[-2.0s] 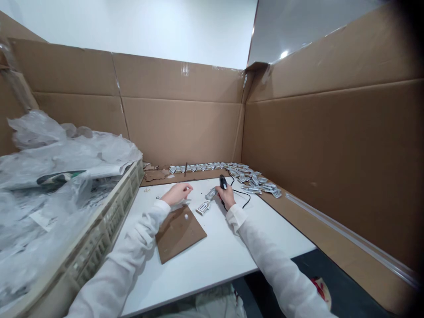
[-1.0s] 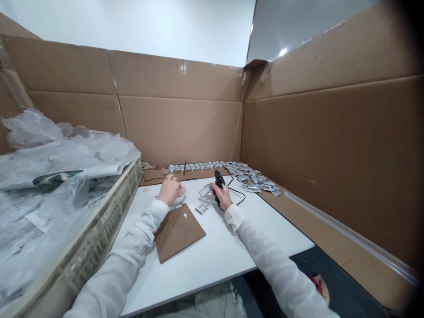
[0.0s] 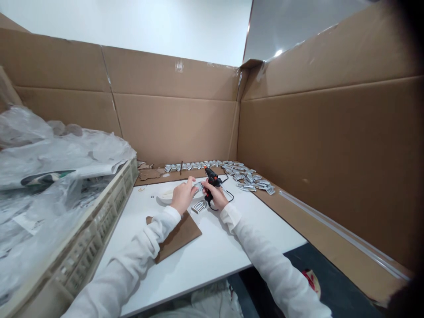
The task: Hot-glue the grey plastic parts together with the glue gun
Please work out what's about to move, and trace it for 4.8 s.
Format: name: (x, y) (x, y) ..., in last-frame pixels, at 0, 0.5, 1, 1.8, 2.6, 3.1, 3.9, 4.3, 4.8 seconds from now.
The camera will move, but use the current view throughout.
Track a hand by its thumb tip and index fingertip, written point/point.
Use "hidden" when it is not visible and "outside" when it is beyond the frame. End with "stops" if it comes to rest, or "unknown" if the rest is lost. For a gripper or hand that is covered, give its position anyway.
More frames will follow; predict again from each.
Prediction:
grey plastic part: (198, 187) (197, 183) (189, 178) (188, 179) (188, 179) (185, 178) (189, 183) stops
left hand: (197, 187)/(194, 182) (197, 183)/(196, 188) (191, 178)/(189, 181) (190, 179)/(189, 182) (192, 178)/(189, 182) (186, 178)/(185, 180) (189, 180)/(190, 181) stops
right hand: (202, 181)/(206, 184) (206, 177)/(205, 183) (208, 177)/(205, 187) (201, 181)/(203, 194) (202, 181)/(204, 194) (201, 181)/(205, 194) (205, 180)/(205, 191) (204, 182)/(206, 195) (204, 181)/(207, 195)

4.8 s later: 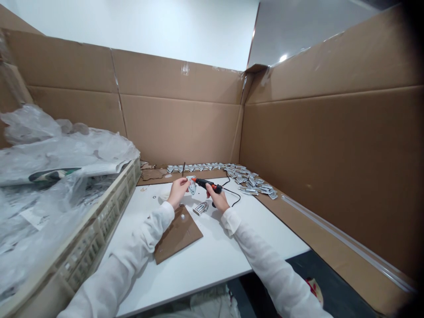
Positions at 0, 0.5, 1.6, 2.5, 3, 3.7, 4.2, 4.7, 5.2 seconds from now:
black hot glue gun: (209, 185) (215, 181) (257, 181) (258, 186) (213, 188) (207, 193) (204, 193) (215, 183) (213, 183)
grey plastic part: (201, 208) (201, 208) (201, 208) (201, 208) (201, 208) (197, 204) (197, 202) (200, 189) (198, 191)
left hand: (193, 181)/(193, 182) (190, 181)/(189, 181) (175, 192)/(177, 192) (177, 192)/(179, 192) (176, 191)/(179, 192) (176, 191)/(177, 191) (176, 184)/(177, 186) (186, 181)/(186, 183) (193, 185)/(202, 183)
right hand: (206, 183)/(209, 197) (211, 180)/(211, 191) (249, 177)/(251, 177) (250, 181)/(253, 182) (211, 198)/(209, 193) (205, 207)/(205, 201) (201, 206)/(202, 199) (204, 187)/(205, 188) (204, 187)/(206, 187)

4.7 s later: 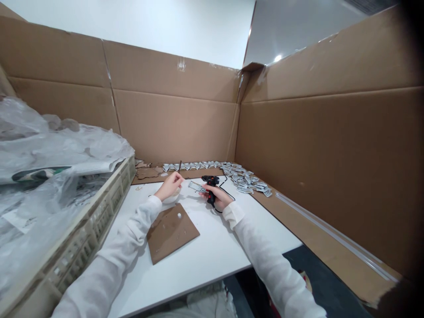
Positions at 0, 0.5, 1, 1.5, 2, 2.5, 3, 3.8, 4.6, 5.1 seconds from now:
black hot glue gun: (211, 181) (210, 181) (208, 181) (208, 181) (209, 179) (209, 182) (205, 187) stops
grey plastic part: (196, 187) (195, 189) (197, 190) (196, 190) (196, 190) (194, 189) (187, 190) stops
left hand: (183, 179)/(182, 181) (190, 183)/(198, 182) (191, 187)/(200, 178) (192, 187)/(199, 177) (199, 189)/(196, 194) (197, 188)/(196, 195) (190, 186)/(191, 192) (190, 187)/(190, 192) (188, 192)/(190, 192) (188, 192)/(190, 192)
right hand: (201, 186)/(202, 186) (200, 185)/(202, 185) (198, 186)/(198, 186) (198, 185)/(199, 186) (200, 184)/(200, 184) (207, 177)/(205, 187) (205, 180)/(201, 193) (202, 184)/(202, 194) stops

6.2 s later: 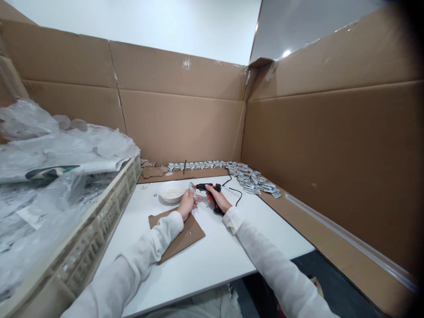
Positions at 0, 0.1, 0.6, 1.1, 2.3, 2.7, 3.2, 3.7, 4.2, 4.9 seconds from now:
black hot glue gun: (209, 187) (209, 187) (217, 182) (217, 181) (211, 188) stops
grey plastic part: (192, 190) (192, 190) (195, 189) (200, 196) stops
right hand: (206, 184)/(207, 197) (206, 184)/(207, 197) (214, 179)/(216, 191) (215, 178)/(213, 188) (210, 183)/(209, 196) stops

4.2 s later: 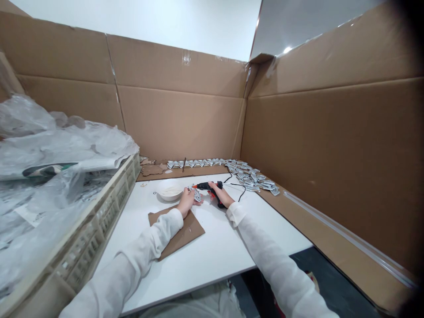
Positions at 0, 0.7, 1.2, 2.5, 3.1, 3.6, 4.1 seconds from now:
left hand: (195, 188)/(194, 190) (195, 188)/(194, 190) (196, 188)/(194, 190) (199, 194)/(202, 193) stops

